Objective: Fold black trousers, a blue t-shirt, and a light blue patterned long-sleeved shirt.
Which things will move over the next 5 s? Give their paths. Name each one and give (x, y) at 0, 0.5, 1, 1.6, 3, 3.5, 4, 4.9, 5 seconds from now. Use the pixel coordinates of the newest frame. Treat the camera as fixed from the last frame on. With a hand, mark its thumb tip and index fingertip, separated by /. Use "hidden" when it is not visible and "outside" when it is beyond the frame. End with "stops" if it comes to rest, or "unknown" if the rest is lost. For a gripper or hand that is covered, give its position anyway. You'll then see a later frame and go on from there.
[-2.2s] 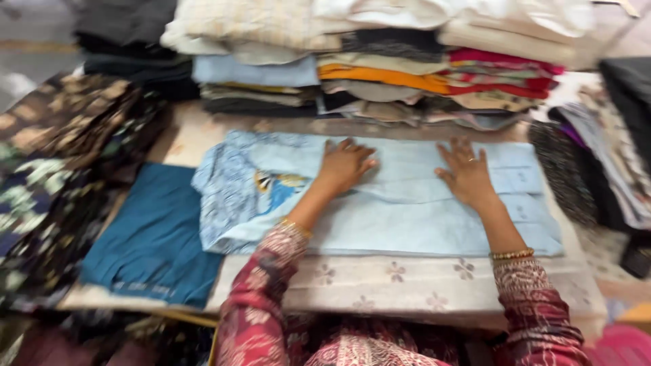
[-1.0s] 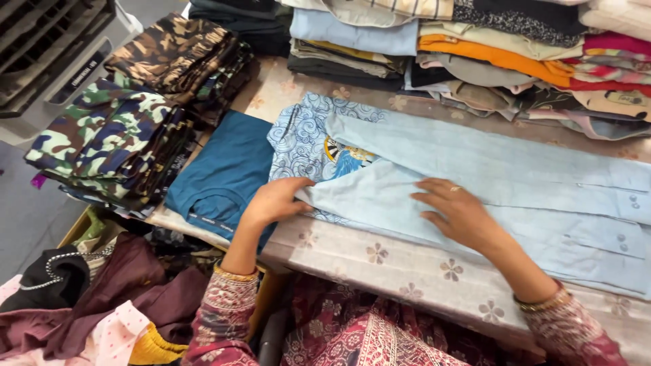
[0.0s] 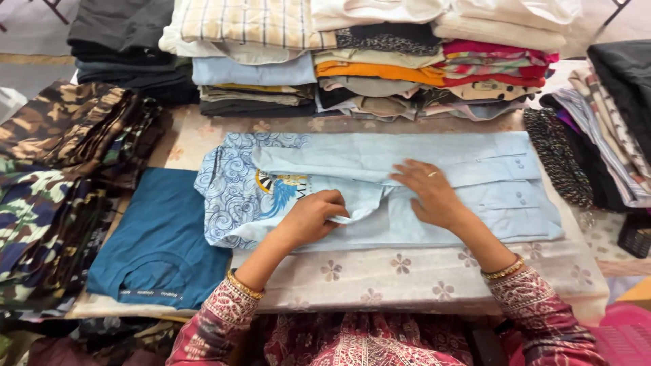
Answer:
light blue patterned long-sleeved shirt: (376, 190) (374, 190) (360, 196) (360, 194) (393, 179) (394, 178) (390, 180) (379, 182) (379, 183)
left hand: (337, 225)/(346, 218) (326, 239)/(344, 237) (328, 264)/(345, 263) (320, 248)/(338, 236) (241, 221)/(245, 188) (237, 203)/(231, 194) (236, 205)/(232, 192) (360, 185)/(372, 168) (378, 193)/(383, 168)
right hand: (415, 198)/(393, 173) (441, 209)/(420, 198) (520, 208)/(511, 192) (514, 206)/(515, 191) unknown

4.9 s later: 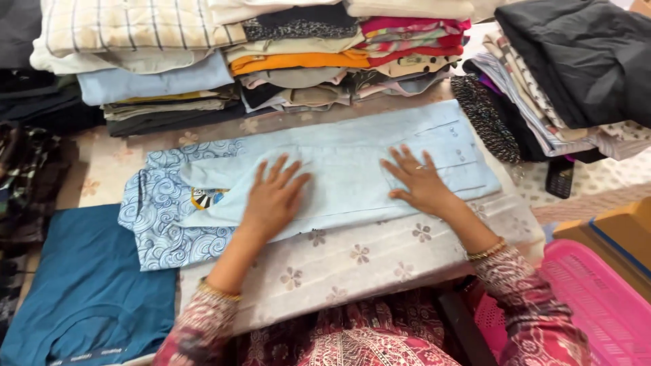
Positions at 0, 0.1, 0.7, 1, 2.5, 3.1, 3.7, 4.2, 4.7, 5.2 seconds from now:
light blue patterned long-sleeved shirt: (320, 183) (321, 184) (318, 188) (319, 183) (307, 187) (311, 177) (303, 179) (304, 177) (298, 181) (273, 191)
left hand: (298, 193)/(306, 173) (318, 197)/(319, 170) (309, 214)/(301, 178) (263, 232)/(261, 199) (258, 204)/(265, 190) (251, 167)/(247, 149) (309, 192)/(299, 160) (370, 170)/(371, 142) (408, 145)/(414, 137) (365, 142)/(384, 141)
right hand: (388, 194)/(384, 161) (390, 191)/(386, 159) (395, 195)/(391, 163) (417, 194)/(412, 164) (455, 167)/(460, 159) (450, 144)/(460, 133) (441, 139)/(461, 115) (443, 146)/(459, 135) (444, 150)/(461, 115) (388, 194)/(374, 142)

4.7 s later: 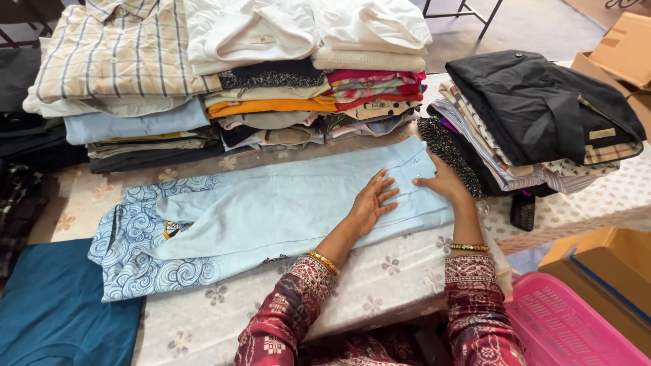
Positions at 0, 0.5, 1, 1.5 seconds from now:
light blue patterned long-sleeved shirt: (277, 213) (251, 224) stops
left hand: (379, 178)/(385, 170) (339, 176)/(358, 174) (341, 181)/(320, 163) (346, 196)/(338, 190)
right hand: (413, 182)/(426, 151) (359, 224)/(345, 175) (362, 201)/(353, 175) (358, 188)/(360, 184)

